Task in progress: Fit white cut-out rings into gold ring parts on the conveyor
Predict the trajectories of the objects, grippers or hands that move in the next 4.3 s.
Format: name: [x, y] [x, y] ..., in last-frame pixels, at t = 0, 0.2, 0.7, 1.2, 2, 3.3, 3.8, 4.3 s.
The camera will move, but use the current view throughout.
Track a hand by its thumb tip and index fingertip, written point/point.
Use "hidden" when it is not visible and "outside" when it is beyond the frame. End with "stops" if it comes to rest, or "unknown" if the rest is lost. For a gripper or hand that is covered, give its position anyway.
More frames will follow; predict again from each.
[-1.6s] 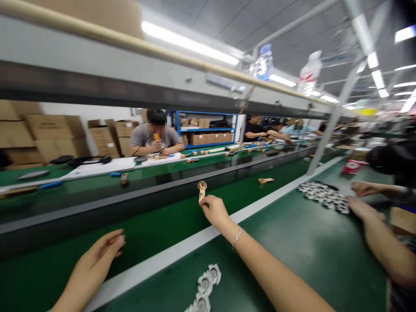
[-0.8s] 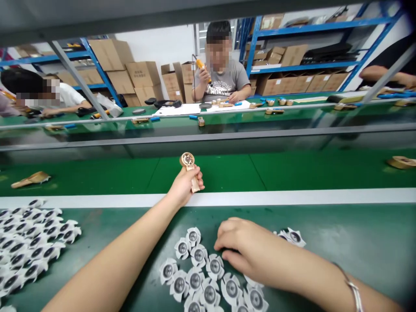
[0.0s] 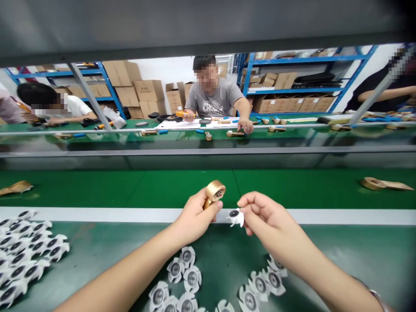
gold ring part with handle: [214, 192] [222, 199] [228, 206] [228, 208] [228, 208] hidden [194, 175] [194, 175]
gold ring part with handle: [376, 184] [376, 184] [376, 184] [376, 184] [376, 184] [297, 180] [264, 171] [209, 199]
white bladed ring: [235, 217] [235, 216] [238, 217] [237, 218] [240, 218] hidden [200, 178] [200, 178]
left hand: [221, 202]/[218, 201] [226, 210]/[226, 209] [220, 218]/[235, 199] [219, 219]/[228, 198] [225, 219]/[237, 205] unknown
right hand: [241, 211]/[240, 213] [243, 210]/[245, 213] [246, 208]/[248, 211] [245, 209]/[248, 199] [248, 213]/[251, 200] [313, 187]/[315, 171] [276, 183]/[277, 165] [242, 215]/[242, 192]

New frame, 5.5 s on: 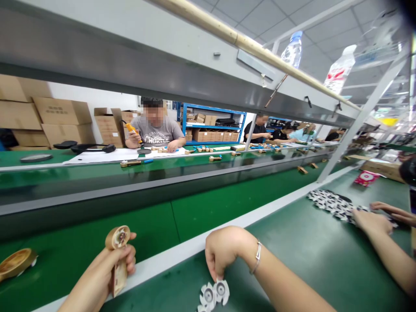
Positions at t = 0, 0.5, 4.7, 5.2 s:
gold ring part with handle: [118, 240] [129, 246] hidden hidden
white bladed ring: [221, 290] [176, 256] hidden hidden
left hand: [134, 242]/[134, 237] [146, 250]/[145, 248] unknown
right hand: [221, 280]/[220, 280] [185, 248]/[180, 251] [194, 232]/[199, 230] [193, 232]/[199, 231]

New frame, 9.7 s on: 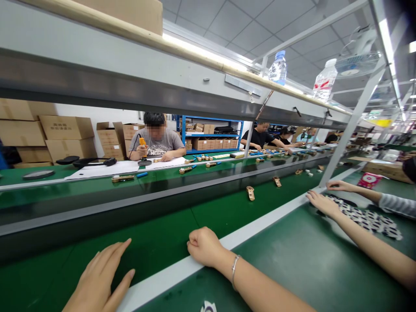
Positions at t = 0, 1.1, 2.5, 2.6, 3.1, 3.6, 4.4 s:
gold ring part with handle: [250, 192] [239, 196] [100, 259] [102, 259] [95, 276] [118, 280] [144, 273]
white bladed ring: [208, 308] [208, 308] outside outside [176, 272] [162, 272] [162, 274]
left hand: [128, 272]/[129, 242] [129, 272]/[131, 242] [129, 262]/[125, 248] [129, 265]/[126, 249] [137, 271]/[137, 272] [141, 277]/[149, 286] [150, 287]/[162, 273]
right hand: [195, 246]/[201, 245] [233, 211]/[236, 208] outside/[201, 311] outside/[204, 311] [189, 280]/[178, 271] [161, 289]/[164, 274] [158, 289]/[165, 252]

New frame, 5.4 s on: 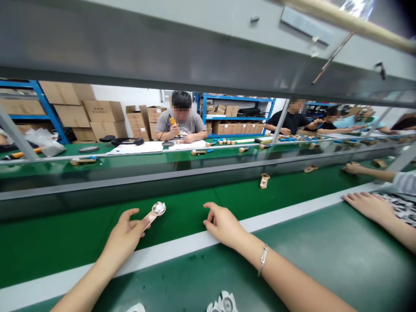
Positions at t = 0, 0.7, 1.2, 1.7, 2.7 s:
gold ring part with handle: [155, 213] [117, 221] [85, 225] [72, 223] [72, 223]
gold ring part with handle: [265, 180] [265, 180] [265, 180] [265, 180] [234, 187]
white bladed ring: [159, 208] [123, 222] [90, 219] [77, 215] [77, 215]
left hand: [151, 216]/[140, 211] [139, 216]/[141, 208] [113, 215]/[119, 211] [148, 224]/[151, 210] [148, 223]/[148, 209]
right hand: [208, 222]/[204, 207] [198, 238]/[215, 243] [197, 236]/[212, 243] [192, 241]/[214, 241] [232, 200]/[225, 199]

